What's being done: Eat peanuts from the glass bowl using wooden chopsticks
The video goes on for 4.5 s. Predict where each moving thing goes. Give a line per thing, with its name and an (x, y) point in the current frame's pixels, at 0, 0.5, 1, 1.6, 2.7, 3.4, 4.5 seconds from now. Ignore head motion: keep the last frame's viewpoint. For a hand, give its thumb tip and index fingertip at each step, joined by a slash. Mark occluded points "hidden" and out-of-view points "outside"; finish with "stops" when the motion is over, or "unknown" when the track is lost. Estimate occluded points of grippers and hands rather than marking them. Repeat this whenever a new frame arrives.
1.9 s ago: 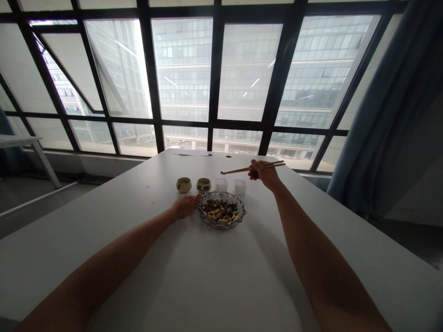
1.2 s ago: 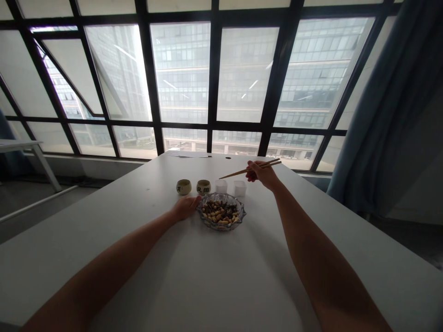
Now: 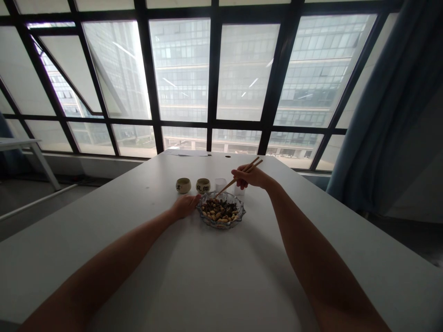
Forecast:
pair of wooden chopsticks: (238, 178) (235, 180) (259, 164) (263, 183) (259, 185) (241, 188) (249, 174)
left hand: (200, 196)/(192, 209) (200, 196)/(193, 209) (195, 193)/(199, 183) (199, 191)/(204, 185) (193, 188)/(194, 183) (188, 190)/(185, 191) (196, 193)/(189, 193)
right hand: (229, 173)/(236, 181) (227, 176)/(233, 182) (251, 152)/(254, 167) (244, 179)/(244, 179) (241, 187)/(241, 189) (228, 189)/(223, 187) (234, 170)/(235, 175)

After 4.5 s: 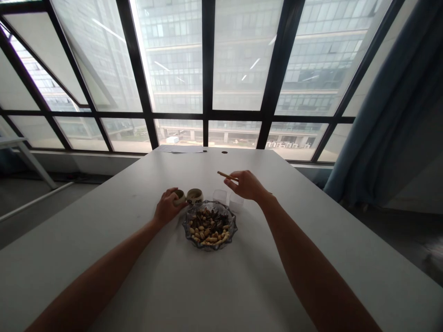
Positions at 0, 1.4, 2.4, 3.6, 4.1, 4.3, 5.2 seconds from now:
pair of wooden chopsticks: (242, 185) (246, 221) (218, 202) (216, 202) stops
left hand: (185, 203)/(177, 204) (187, 203)/(184, 193) stops
right hand: (225, 181)/(227, 185) (242, 207)/(239, 219) (206, 196)/(216, 205) (204, 198)/(214, 206) (202, 203)/(212, 208) (207, 197)/(216, 203) (200, 200)/(212, 206)

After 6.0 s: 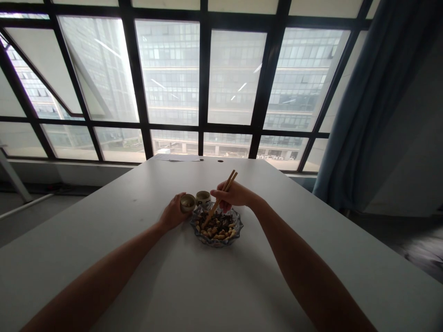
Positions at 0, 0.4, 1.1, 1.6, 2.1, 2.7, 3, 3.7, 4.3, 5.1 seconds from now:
pair of wooden chopsticks: (219, 199) (221, 197) (222, 197) (251, 172) (255, 171) (248, 179) (247, 187) (230, 181) (217, 190) (233, 188)
right hand: (206, 195)/(219, 201) (208, 192)/(219, 199) (208, 196)/(220, 202) (251, 161)/(250, 173) (257, 158)/(256, 170) (239, 171)/(243, 182) (234, 184)/(242, 193) (225, 171)/(226, 183) (210, 181)/(214, 192) (221, 182)/(228, 192)

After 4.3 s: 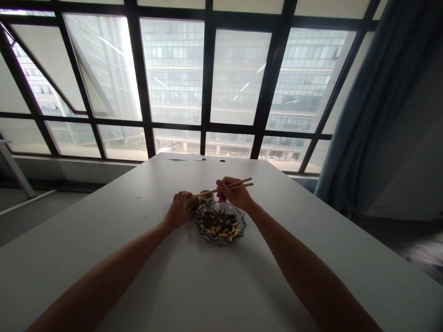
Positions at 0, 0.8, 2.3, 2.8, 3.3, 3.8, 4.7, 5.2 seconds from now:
pair of wooden chopsticks: (223, 189) (239, 188) (245, 187) (253, 184) (251, 184) (251, 186) (250, 186) (255, 177)
left hand: (192, 211)/(192, 195) (194, 206)/(187, 191) stops
right hand: (216, 181)/(220, 192) (227, 181)/(234, 191) (237, 178)/(241, 189) (246, 175)/(249, 185) (241, 177)/(248, 187) (240, 180)/(247, 189) (241, 177)/(246, 187) (246, 170)/(249, 180)

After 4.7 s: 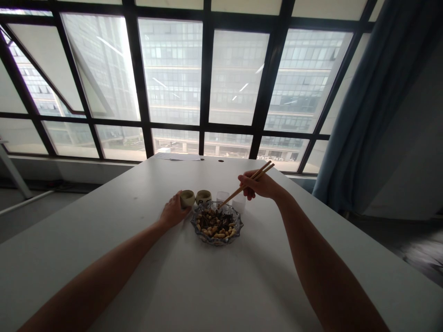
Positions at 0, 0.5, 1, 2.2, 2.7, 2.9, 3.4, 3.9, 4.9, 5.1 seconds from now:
pair of wooden chopsticks: (246, 185) (251, 177) (252, 185) (255, 177) (257, 179) (254, 185) (251, 199) (254, 223) (241, 227) (244, 227)
left hand: (189, 207)/(183, 191) (189, 206)/(183, 190) (221, 199)/(221, 186) (226, 199)/(231, 181) (226, 199)/(225, 186) (224, 197)/(223, 189) (201, 212)/(200, 201) (200, 214)/(199, 203) (197, 214)/(200, 203) (196, 214)/(200, 203)
right hand: (237, 176)/(242, 187) (242, 169)/(245, 180) (240, 178)/(248, 188) (245, 172)/(250, 181) (247, 172)/(251, 183) (242, 180)/(249, 190) (242, 193)/(246, 204) (243, 213)/(246, 225) (234, 222)/(235, 229) (236, 220)/(237, 227)

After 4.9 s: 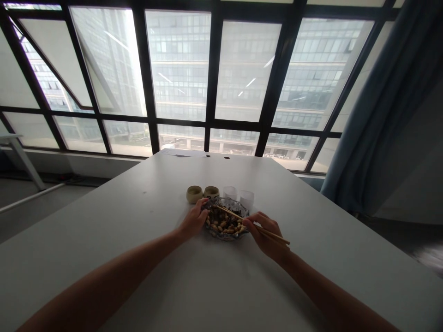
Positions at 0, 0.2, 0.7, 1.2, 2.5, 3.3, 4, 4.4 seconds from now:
pair of wooden chopsticks: (252, 224) (255, 224) (259, 217) (258, 218) (257, 222) (251, 223) (266, 211) (267, 223)
right hand: (244, 219)/(245, 226) (247, 218)/(247, 225) (255, 208)/(253, 217) (255, 209)/(251, 217) (250, 216)/(251, 224) (243, 218)/(245, 225) (265, 202)/(263, 211) (255, 216)/(259, 225)

